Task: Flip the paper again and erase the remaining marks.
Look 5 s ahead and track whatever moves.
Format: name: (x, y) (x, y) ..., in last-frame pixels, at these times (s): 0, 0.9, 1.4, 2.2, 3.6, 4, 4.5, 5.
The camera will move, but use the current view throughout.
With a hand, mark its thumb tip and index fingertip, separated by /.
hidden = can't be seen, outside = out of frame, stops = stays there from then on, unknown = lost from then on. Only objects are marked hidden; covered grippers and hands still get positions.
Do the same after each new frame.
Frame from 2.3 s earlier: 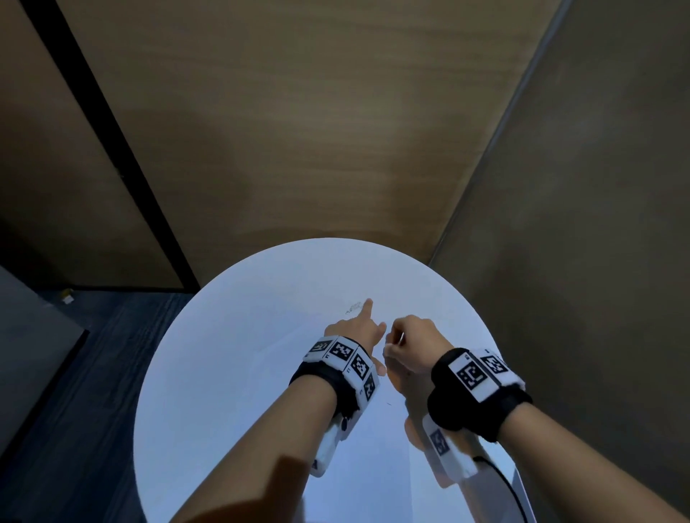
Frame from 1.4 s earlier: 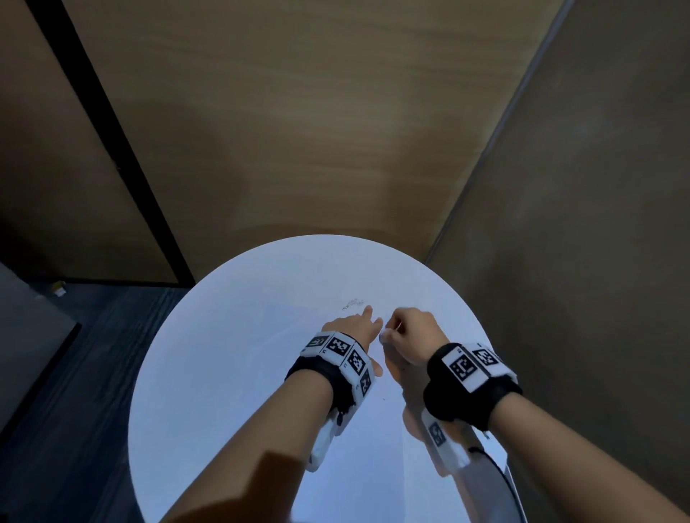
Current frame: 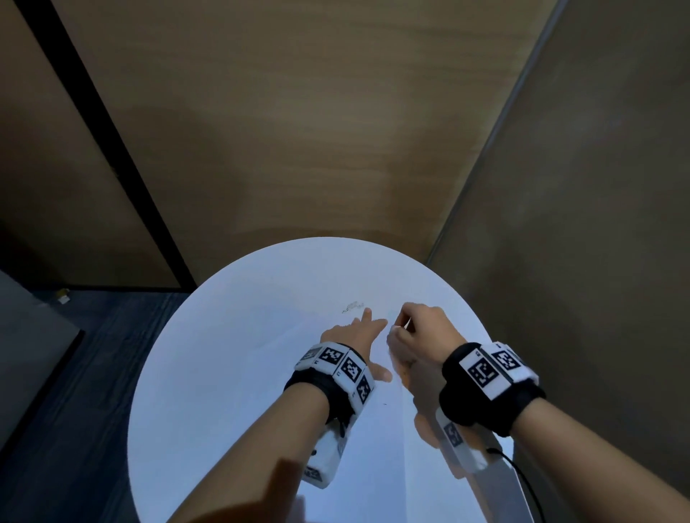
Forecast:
small white eraser: (392, 333) (393, 359) (388, 342) (385, 359) (374, 340) (372, 341) (378, 331) (374, 340)
left hand: (389, 370)/(385, 321) (395, 368)/(388, 317) (398, 375)/(391, 319) (385, 379)/(383, 316) (369, 379)/(373, 318) stops
right hand: (396, 322)/(397, 326) (392, 351)/(397, 354) (391, 334)/(393, 339) (387, 353)/(391, 359) (378, 329)/(381, 332) (374, 332)/(377, 337) (381, 323)/(385, 327) (377, 333)/(381, 338)

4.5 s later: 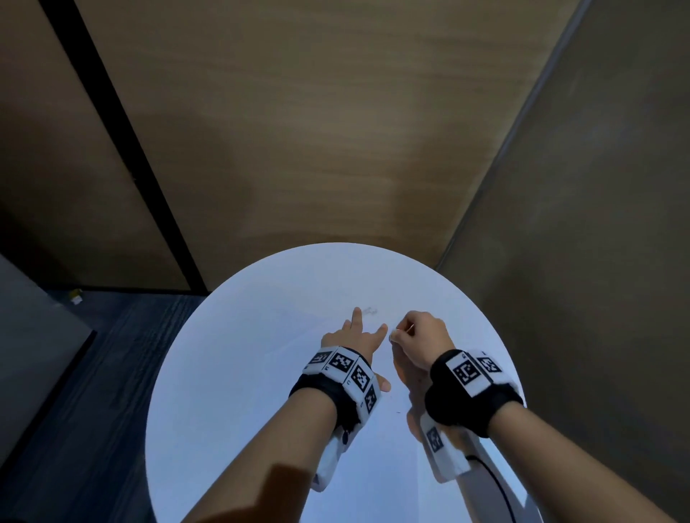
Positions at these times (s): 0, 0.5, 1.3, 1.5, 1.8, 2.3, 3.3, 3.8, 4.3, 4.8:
small white eraser: (392, 338) (389, 347) (389, 340) (389, 336) (390, 329) (412, 323) (382, 332) (381, 341) (396, 343) (393, 353)
left hand: (386, 384)/(386, 322) (386, 385)/(386, 322) (386, 382)/(385, 320) (386, 383)/(385, 321) (385, 383)/(384, 321) (367, 366)/(370, 319) (377, 379)/(374, 320) stops
right hand: (395, 329)/(399, 334) (391, 340)/(395, 345) (390, 331)/(398, 334) (404, 313)/(409, 316) (391, 320)/(399, 325) (410, 315)/(415, 316) (387, 323)/(387, 329) (383, 333)/(386, 340) (399, 335)/(404, 339) (392, 347)/(398, 351)

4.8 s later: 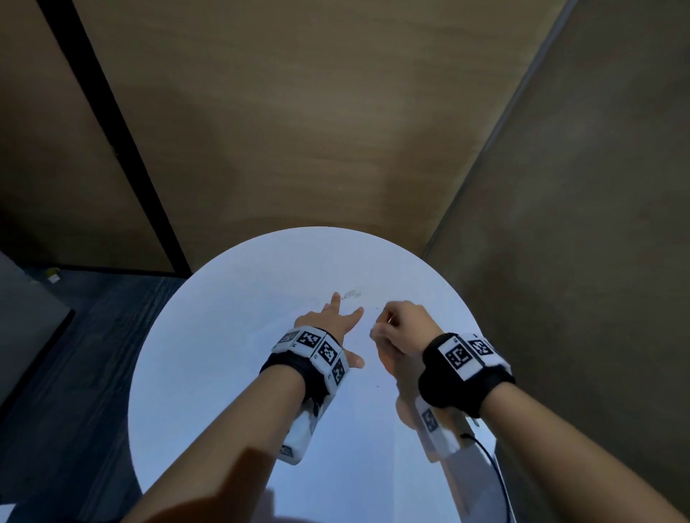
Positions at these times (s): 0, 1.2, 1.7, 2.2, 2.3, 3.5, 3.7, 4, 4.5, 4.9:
small white eraser: (374, 333) (356, 313) (354, 318) (349, 331) (354, 317) (345, 329) (349, 308) (357, 300) (353, 318) (360, 299)
left hand: (361, 361)/(362, 304) (342, 364)/(348, 307) (342, 362)/(348, 305) (347, 370)/(355, 308) (347, 371)/(353, 305) (346, 366)/(338, 299) (348, 369)/(338, 300) (348, 368)/(338, 300) (349, 365)/(338, 299) (326, 359)/(318, 302)
right hand: (374, 328)/(379, 331) (358, 301)/(363, 307) (356, 314)/(360, 320) (352, 324)/(355, 327) (357, 310)/(360, 313) (347, 320)/(353, 323) (352, 306)/(357, 310) (357, 298)/(361, 303) (354, 317)/(361, 312) (357, 302)/(364, 296)

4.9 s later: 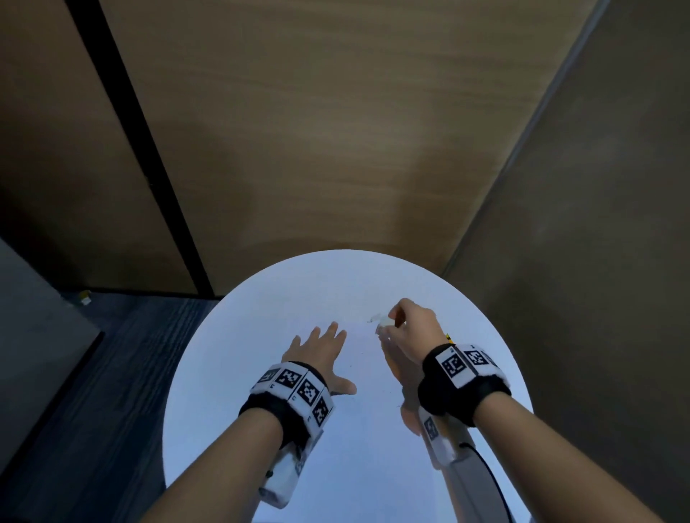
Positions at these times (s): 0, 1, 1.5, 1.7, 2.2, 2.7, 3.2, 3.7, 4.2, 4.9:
small white eraser: (386, 322) (359, 322) (366, 329) (356, 342) (377, 371) (375, 350) (400, 328) (403, 357) (413, 359) (402, 389)
left hand: (354, 385)/(344, 326) (356, 393)/(337, 323) (355, 391)/(336, 323) (355, 391)/(336, 323) (354, 394)/(359, 330) (353, 392)/(349, 325) (354, 393)/(356, 329) (358, 396)/(364, 334) (335, 360)/(335, 320) (294, 371)/(270, 361)
right hand: (383, 326)/(390, 319) (358, 322)/(365, 326) (365, 324)/(373, 330) (355, 337)/(364, 339) (376, 371)/(388, 371) (374, 344)/(385, 347) (403, 324)/(409, 326) (401, 355)/(412, 356) (411, 354)/(429, 368) (406, 385)/(414, 396)

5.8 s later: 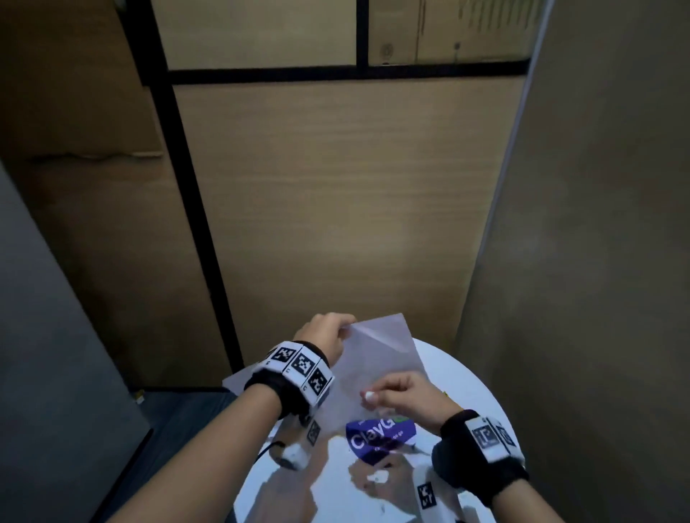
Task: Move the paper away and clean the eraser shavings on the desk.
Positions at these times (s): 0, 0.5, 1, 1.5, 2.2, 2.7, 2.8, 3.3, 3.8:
white paper sheet: (345, 373) (362, 372) (351, 391) (356, 367) (357, 428) (370, 457) stops
small white eraser: (370, 397) (369, 408) (379, 391) hidden hidden hidden hidden (373, 422) (358, 454)
left hand: (336, 331)/(353, 322) (348, 319)/(374, 312) (360, 327)/(375, 308) (337, 304)/(346, 291) (309, 375)/(310, 344) (321, 418)/(316, 380) (340, 425)/(330, 384) (356, 475)/(357, 405) (356, 476)/(354, 404)
right hand: (367, 396)/(363, 394) (362, 410)/(362, 410) (374, 393)/(372, 392) (433, 424)/(421, 416) (398, 416)/(413, 428) (428, 415)/(426, 408) (419, 410)/(413, 404) (378, 422)/(372, 421) (358, 450)/(360, 449)

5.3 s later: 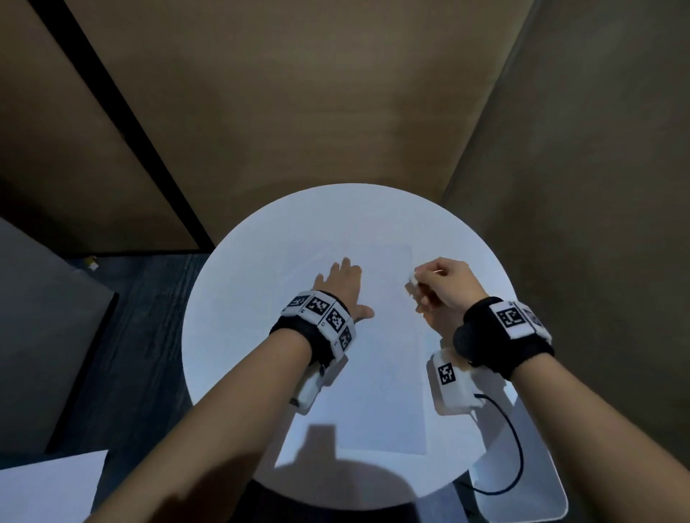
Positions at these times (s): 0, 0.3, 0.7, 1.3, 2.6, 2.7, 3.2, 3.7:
small white eraser: (413, 281) (400, 263) (397, 266) (399, 261) (403, 281) (410, 257) (396, 264) (398, 269)
left hand: (370, 312)/(356, 268) (386, 322)/(391, 259) (399, 321)/(390, 253) (387, 281)/(383, 265) (395, 302)/(388, 255) (395, 301)/(388, 253) (395, 302)/(389, 252) (395, 302)/(347, 245)
right hand: (418, 275)/(417, 278) (404, 258)/(402, 261) (397, 260)/(397, 264) (401, 254)/(401, 257) (405, 270)/(406, 275) (410, 247)/(411, 253) (400, 258)/(399, 262) (401, 257)/(402, 261)

